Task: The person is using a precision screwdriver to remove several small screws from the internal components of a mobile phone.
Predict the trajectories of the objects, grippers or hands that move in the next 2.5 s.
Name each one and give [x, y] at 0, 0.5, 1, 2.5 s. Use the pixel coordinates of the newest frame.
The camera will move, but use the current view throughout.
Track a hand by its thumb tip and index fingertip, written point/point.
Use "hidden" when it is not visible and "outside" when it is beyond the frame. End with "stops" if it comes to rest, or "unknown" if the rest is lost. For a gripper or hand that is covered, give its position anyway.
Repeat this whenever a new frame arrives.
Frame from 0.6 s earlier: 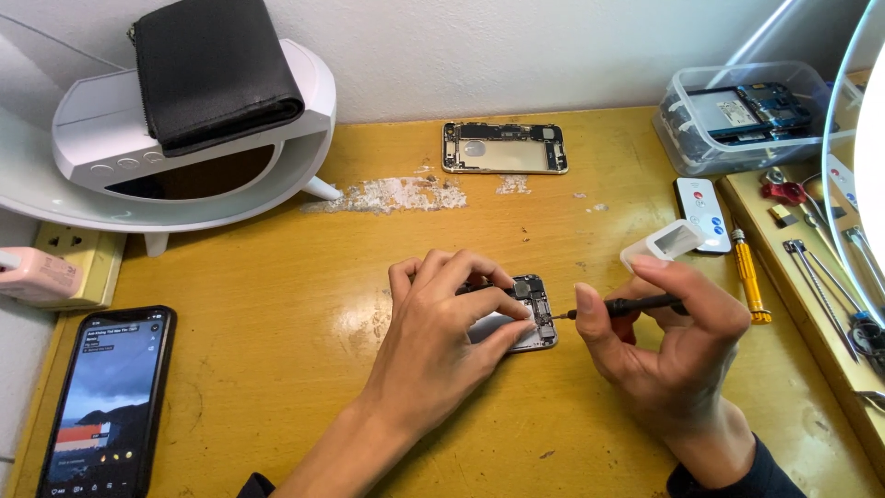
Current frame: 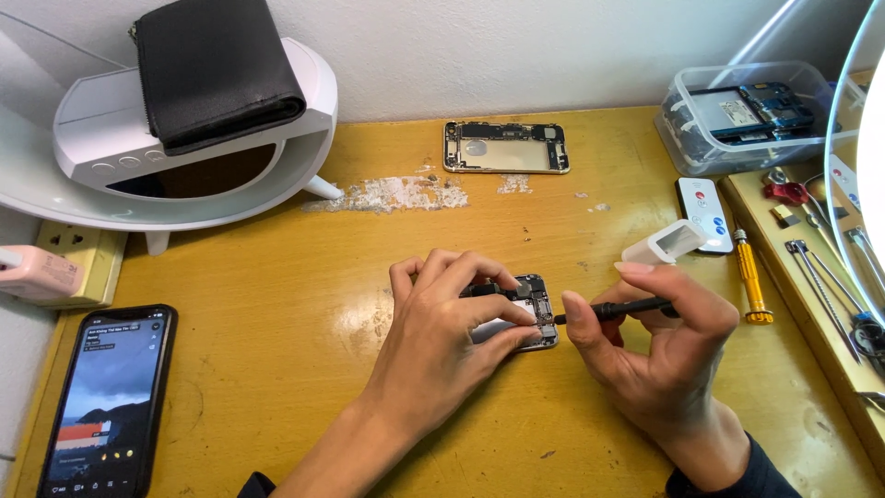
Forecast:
black precision screwdriver: [622, 308] [640, 274] [597, 238] [686, 260]
left hand: [542, 338]/[531, 330] [530, 322]/[530, 314] [538, 262]/[538, 264] [495, 251]/[480, 266]
right hand: [575, 301]/[642, 273] [609, 254]/[679, 230] [573, 224]/[616, 195] [683, 231]/[673, 202]

